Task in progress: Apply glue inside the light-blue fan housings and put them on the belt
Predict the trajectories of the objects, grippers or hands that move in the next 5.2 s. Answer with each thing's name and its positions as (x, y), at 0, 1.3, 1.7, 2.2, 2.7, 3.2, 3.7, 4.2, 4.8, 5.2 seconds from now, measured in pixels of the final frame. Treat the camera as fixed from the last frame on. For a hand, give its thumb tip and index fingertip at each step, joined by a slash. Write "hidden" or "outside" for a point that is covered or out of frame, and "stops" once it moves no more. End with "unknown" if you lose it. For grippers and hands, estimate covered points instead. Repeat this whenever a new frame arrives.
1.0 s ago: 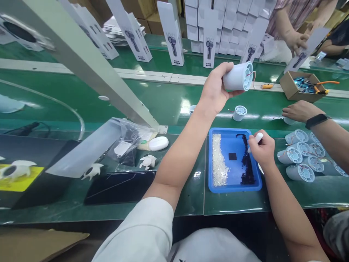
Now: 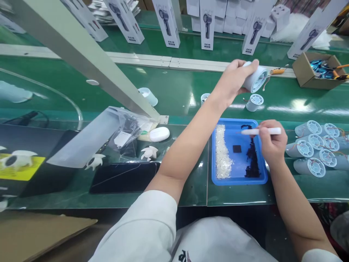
white glue applicator pen: (262, 132) (265, 114) (268, 122) (263, 116) (245, 135) (247, 135) (263, 136) stops
light-blue fan housing: (255, 78) (264, 93) (271, 98) (271, 70) (235, 105) (243, 105) (255, 104) stops
light-blue fan housing: (205, 99) (205, 99) (205, 99) (205, 99) (228, 93) (252, 87) (252, 67) stops
left hand: (258, 61)/(251, 68) (270, 78)/(255, 87) (263, 74)/(259, 90) (279, 71)/(255, 67) (231, 114)/(234, 98) (250, 90)/(248, 90) (243, 54)/(245, 59) (248, 52)/(247, 57) (250, 50)/(250, 55) (253, 51)/(251, 56)
right hand: (261, 127)/(259, 132) (267, 120)/(261, 119) (271, 125)/(255, 124) (263, 122)/(257, 117) (242, 132)/(241, 134) (238, 135)/(241, 136) (254, 127)/(263, 139) (255, 126)/(262, 138) (251, 127)/(258, 139) (261, 121)/(259, 133)

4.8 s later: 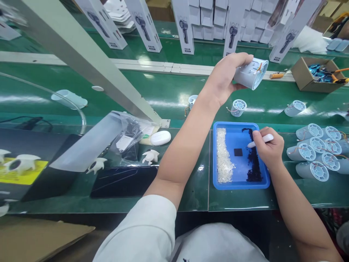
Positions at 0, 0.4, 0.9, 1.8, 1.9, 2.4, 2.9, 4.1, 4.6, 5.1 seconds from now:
white glue applicator pen: (261, 140) (261, 138) (263, 139) (287, 130) (297, 127) (297, 121) (282, 122) (276, 129) (278, 132) (282, 127)
light-blue fan housing: (251, 74) (253, 75) (254, 78) (258, 90) (259, 95) (264, 102) (266, 97) (276, 102) (279, 102) (281, 98)
left hand: (250, 57)/(249, 62) (252, 58)/(250, 63) (253, 60)/(251, 67) (263, 80)/(253, 84) (264, 83)/(253, 88) (266, 87)/(259, 92) (268, 86)/(258, 93) (268, 78)/(264, 99) (277, 78)/(272, 100) unknown
right hand: (252, 130)/(259, 143) (262, 124)/(260, 137) (255, 128)/(262, 140) (287, 124)/(283, 128) (295, 125)/(294, 126) (284, 124)/(286, 122) (267, 124)/(266, 121) (278, 130)/(263, 117) (283, 128)/(265, 123) (279, 128)/(269, 110)

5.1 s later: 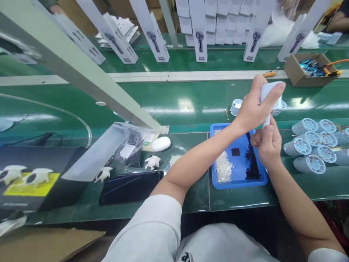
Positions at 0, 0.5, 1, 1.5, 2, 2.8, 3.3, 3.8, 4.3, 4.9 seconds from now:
white glue applicator pen: (266, 124) (263, 126) (285, 154) stops
light-blue fan housing: (264, 97) (262, 95) (286, 113) (314, 183) outside (294, 186) (320, 203) (306, 206) (322, 226) (322, 218)
light-blue fan housing: (237, 108) (237, 108) (237, 108) (237, 108) (247, 111) (194, 153) (177, 159) stops
right hand: (269, 124)/(260, 108) (267, 130)/(254, 122) (276, 162)/(274, 155) (317, 174)/(293, 174) (329, 192)/outside (285, 189)/(299, 174) (286, 190)/(310, 176) (288, 201)/(313, 189) (292, 217)/(342, 215) (293, 213)/(336, 204)

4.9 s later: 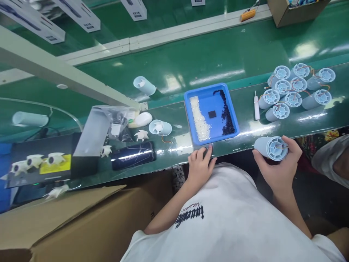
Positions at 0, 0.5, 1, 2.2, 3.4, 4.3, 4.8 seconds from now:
light-blue fan housing: (271, 148) (286, 151) (282, 153) (267, 138) (272, 144) (268, 142) (265, 139)
left hand: (214, 157)/(211, 147) (217, 157)/(211, 145) (233, 158)/(233, 144) unknown
right hand: (253, 151)/(281, 137) (265, 153)/(295, 140) (264, 155)/(292, 142) (253, 139)/(271, 126) (256, 146)/(282, 132) (253, 146)/(277, 129) (254, 145)/(272, 127)

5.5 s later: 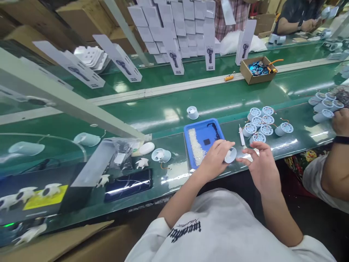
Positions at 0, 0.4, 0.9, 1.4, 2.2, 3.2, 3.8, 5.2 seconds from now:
white glue applicator pen: (242, 136) (242, 136) (242, 136) (242, 138) (224, 135) (212, 148) (212, 146) (200, 144)
light-blue fan housing: (230, 154) (225, 153) (264, 157) (258, 136) stops
light-blue fan housing: (193, 113) (193, 113) (193, 113) (206, 105) (168, 170) (159, 181) (150, 178) (131, 160)
left hand: (232, 158)/(237, 146) (225, 156)/(229, 144) (237, 165)/(239, 151) (212, 110)/(209, 103) (195, 170)/(187, 162) (191, 177)/(188, 170) (190, 175)/(187, 169) (152, 153)/(159, 153)
right hand: (253, 150)/(249, 144) (263, 150)/(256, 156) (260, 157)/(263, 149) (241, 148)/(244, 143) (225, 139)/(227, 141) (212, 147)/(214, 145) (210, 147)/(214, 145) (202, 145)/(203, 141)

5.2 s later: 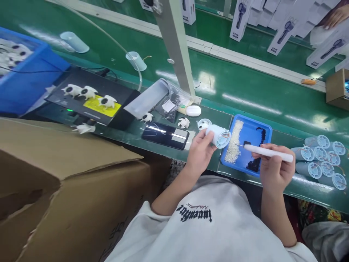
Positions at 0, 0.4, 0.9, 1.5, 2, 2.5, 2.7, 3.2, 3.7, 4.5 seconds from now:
white glue applicator pen: (268, 152) (264, 160) (235, 170) (245, 171) (253, 172) (262, 160) (260, 155) (261, 156) (262, 155) (267, 163)
light-blue fan housing: (218, 136) (228, 142) (226, 147) (269, 197) (274, 158) (263, 121) (265, 129) (266, 136) (270, 139) (283, 148)
left hand: (215, 130)/(215, 131) (229, 138)/(222, 141) (217, 131)/(218, 142) (268, 205)/(244, 204) (287, 152)/(270, 144) (274, 100)/(264, 115) (274, 109)/(260, 121) (280, 124)/(261, 128) (281, 127)/(261, 132) (293, 144)/(273, 142)
right hand: (273, 155)/(270, 150) (267, 165)/(268, 157) (231, 170)/(227, 170) (242, 210)/(234, 210) (252, 174)/(238, 173) (262, 164)/(253, 151) (260, 160)/(251, 148) (263, 158)/(251, 149) (264, 158)/(248, 154) (271, 164)/(253, 166)

